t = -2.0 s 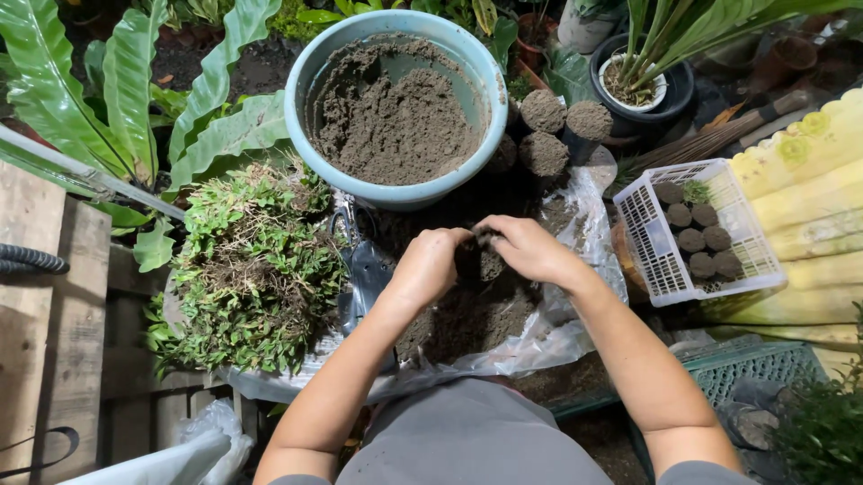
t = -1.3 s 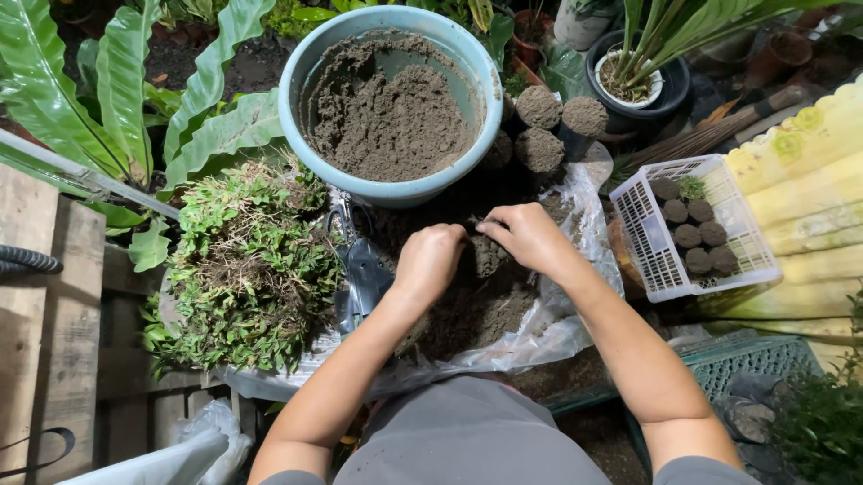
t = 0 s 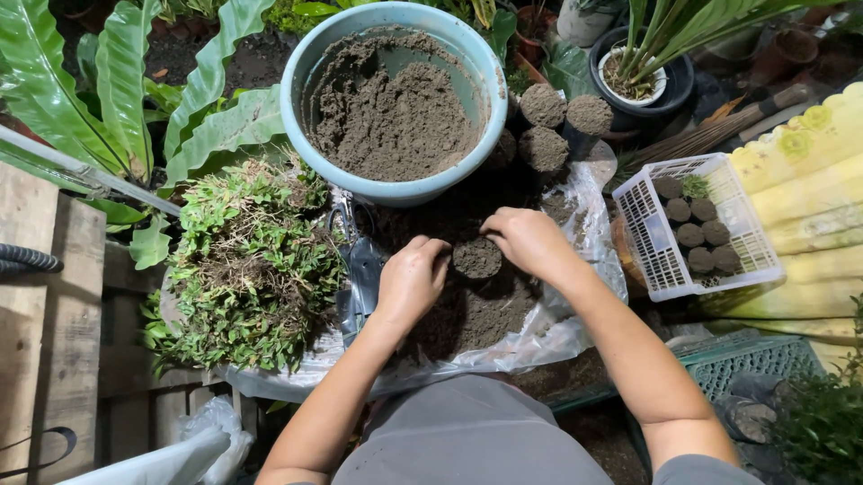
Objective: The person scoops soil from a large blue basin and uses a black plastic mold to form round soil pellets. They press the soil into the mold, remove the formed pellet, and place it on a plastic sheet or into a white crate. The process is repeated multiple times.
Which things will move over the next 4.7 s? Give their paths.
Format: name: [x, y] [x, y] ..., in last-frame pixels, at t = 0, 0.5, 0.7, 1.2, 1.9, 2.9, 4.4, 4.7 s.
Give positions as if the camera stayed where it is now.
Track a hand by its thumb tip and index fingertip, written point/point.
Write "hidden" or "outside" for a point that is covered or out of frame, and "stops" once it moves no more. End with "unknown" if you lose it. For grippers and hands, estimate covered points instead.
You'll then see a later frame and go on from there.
small black plastic pot filled with soil: [476, 259] [476, 252] [486, 241] [484, 252] [481, 262] [482, 250] stops
left hand: [446, 259]/[445, 249] [463, 284]/[460, 223] [473, 280]/[459, 217] [480, 287]/[464, 223] [480, 291]/[456, 230] [457, 267]/[440, 213] [353, 94]/[345, 65] [338, 97]/[331, 66]
right hand: [491, 241]/[489, 233] [495, 274]/[496, 231] [500, 260]/[496, 220] [497, 276]/[498, 226] [486, 282]/[490, 239] [533, 213]/[515, 168] [375, 164]/[364, 158] [402, 47]/[396, 60]

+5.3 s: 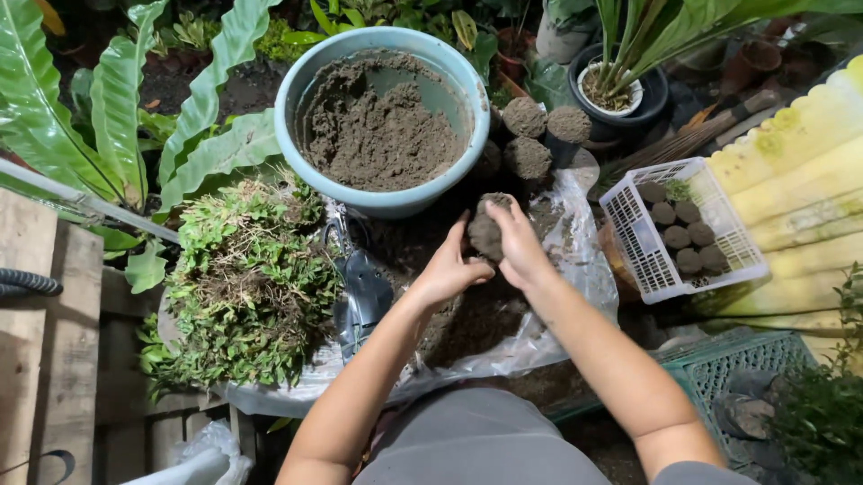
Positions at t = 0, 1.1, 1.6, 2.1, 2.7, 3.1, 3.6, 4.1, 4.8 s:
left hand: [487, 268]/[471, 212] [464, 259]/[465, 244] [462, 255]/[461, 241] [446, 245]/[455, 227] [459, 250]/[458, 234] [451, 241]/[461, 226] [443, 251]/[447, 237] [456, 251]/[455, 247] [458, 255]/[456, 244]
right hand: [491, 207]/[486, 200] [493, 245]/[489, 233] [488, 250]/[479, 232] [491, 231]/[485, 221] [475, 265]/[475, 243] [486, 240]/[477, 227] [490, 238]/[480, 227] [492, 245]/[482, 235] [471, 241]/[471, 230]

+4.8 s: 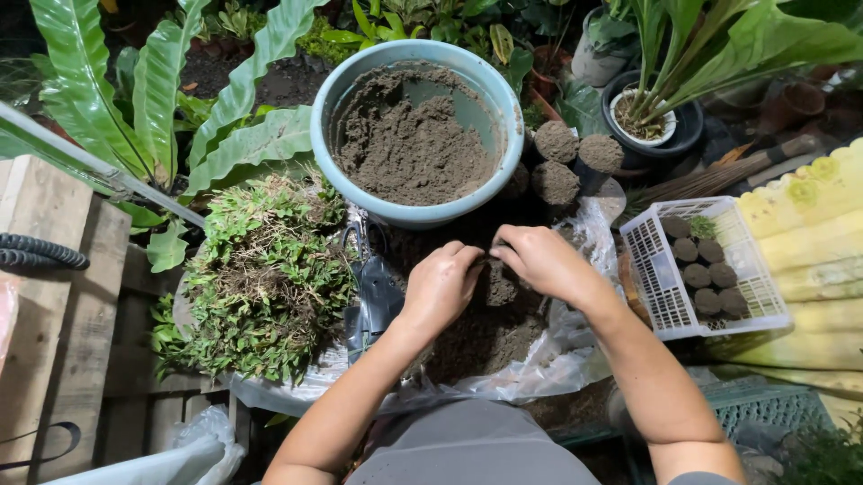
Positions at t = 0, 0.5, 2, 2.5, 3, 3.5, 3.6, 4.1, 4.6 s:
left hand: [480, 267]/[478, 256] [396, 246]/[397, 231] [381, 138]/[379, 118] [453, 276]/[456, 253] [500, 275]/[487, 240] [469, 256]/[471, 245] [466, 265]/[475, 246] [480, 259]/[480, 246] [465, 266]/[486, 239]
right hand: [494, 254]/[495, 244] [470, 242]/[466, 230] [417, 125]/[413, 134] [528, 189]/[521, 190] [507, 258]/[497, 242] [524, 262]/[506, 241] [519, 260]/[508, 242] [509, 257]/[504, 243] [506, 279]/[509, 245]

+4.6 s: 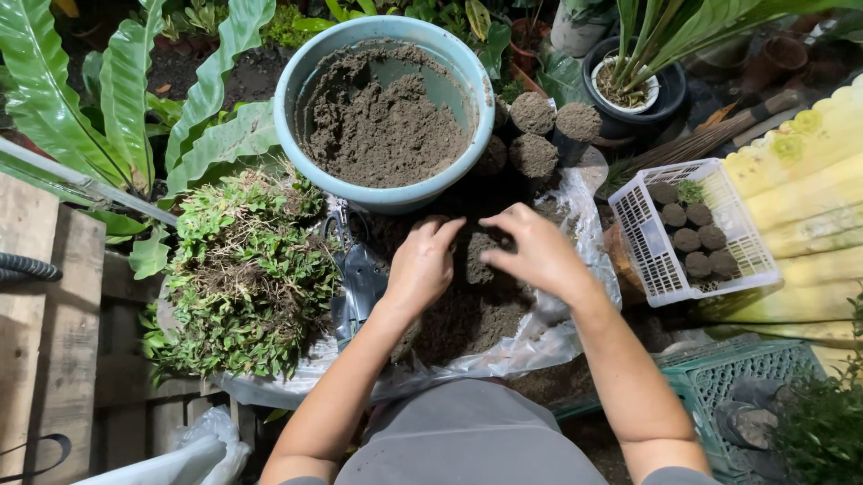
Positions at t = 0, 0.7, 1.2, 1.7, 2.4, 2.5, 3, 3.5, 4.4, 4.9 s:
small black plastic pot filled with soil: [481, 260] [481, 260] [481, 260] [477, 258] [476, 262] [484, 261] [573, 208] [581, 173] stops
left hand: [442, 247]/[460, 218] [441, 253]/[451, 231] [432, 279]/[434, 234] [464, 288]/[448, 238] [467, 290]/[454, 247] [473, 290]/[462, 247] [507, 286]/[499, 242] [507, 303]/[503, 265] stops
right hand: [483, 257]/[484, 222] [493, 239]/[487, 226] [496, 286]/[509, 215] [471, 289]/[491, 234] [469, 293]/[483, 237] [475, 293]/[490, 235] [543, 242]/[584, 201] [550, 196]/[610, 171] [545, 204]/[608, 175] [548, 205]/[606, 173]

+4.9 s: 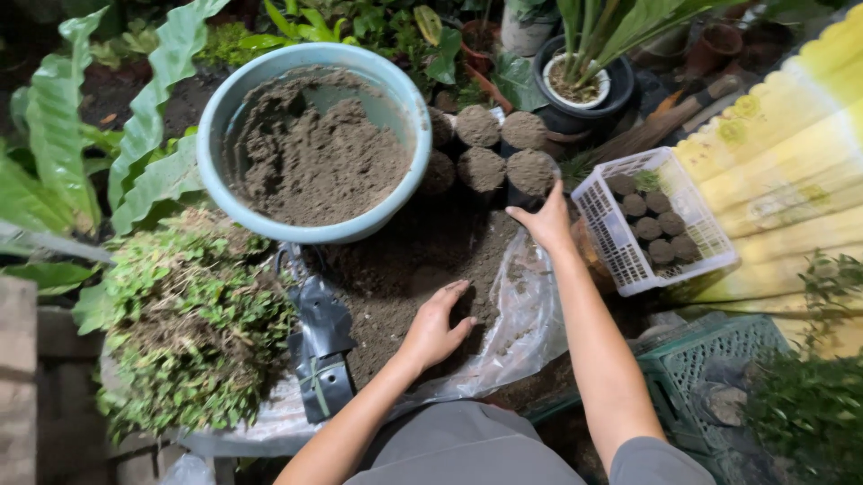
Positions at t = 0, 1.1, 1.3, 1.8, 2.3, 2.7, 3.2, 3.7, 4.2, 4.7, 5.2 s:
left hand: [472, 320]/[464, 283] [371, 272]/[349, 243] [393, 298]/[388, 268] [414, 289]/[406, 263] [403, 277]/[399, 257] [347, 302]/[361, 281] [341, 312]/[356, 286] [326, 315]/[342, 287] [317, 317]/[334, 286] [340, 320]/[352, 288] [336, 318]/[348, 286]
right hand: [509, 211]/[562, 174] [389, 258]/[397, 236] [402, 296]/[400, 285] [433, 291]/[432, 273] [419, 257]/[414, 237] [390, 369]/[381, 335] [388, 342]/[378, 324] [436, 277]/[430, 257] [364, 353]/[353, 340] [437, 256]/[435, 240] [414, 324]/[398, 304]

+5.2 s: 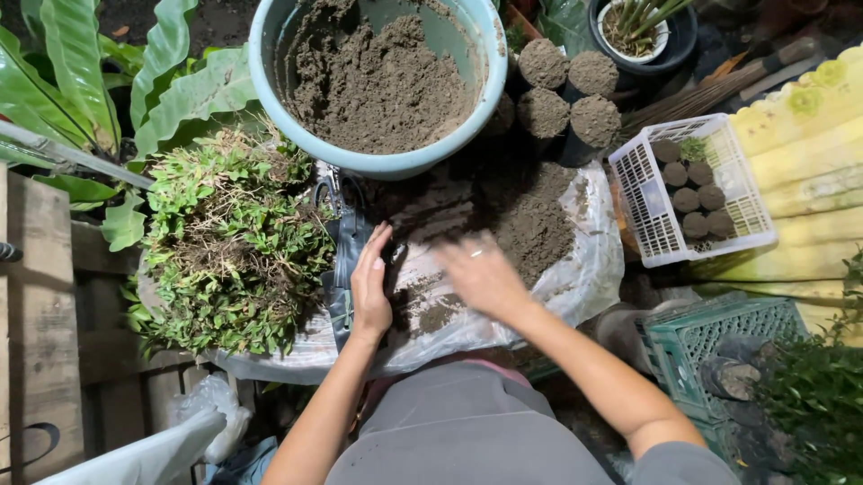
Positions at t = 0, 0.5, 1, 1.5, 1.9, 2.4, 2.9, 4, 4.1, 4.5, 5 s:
left hand: [377, 259]/[388, 228] [376, 261]/[382, 227] [377, 262]/[382, 230] [393, 259]/[392, 228] [423, 221]/[406, 196] [447, 231]/[416, 204] [396, 276]/[396, 250] [348, 263]/[342, 232] [350, 255]/[338, 226] [383, 253]/[351, 205] [390, 239]/[363, 205]
right hand: [448, 274]/[434, 252] [403, 260]/[394, 248] [453, 251]/[449, 224] [488, 245]/[485, 223] [414, 245]/[405, 222] [498, 206]/[500, 176] [570, 193]/[570, 181] [239, 125]/[226, 104] [209, 105]/[193, 84] [408, 238]/[399, 220] [406, 278]/[399, 263]

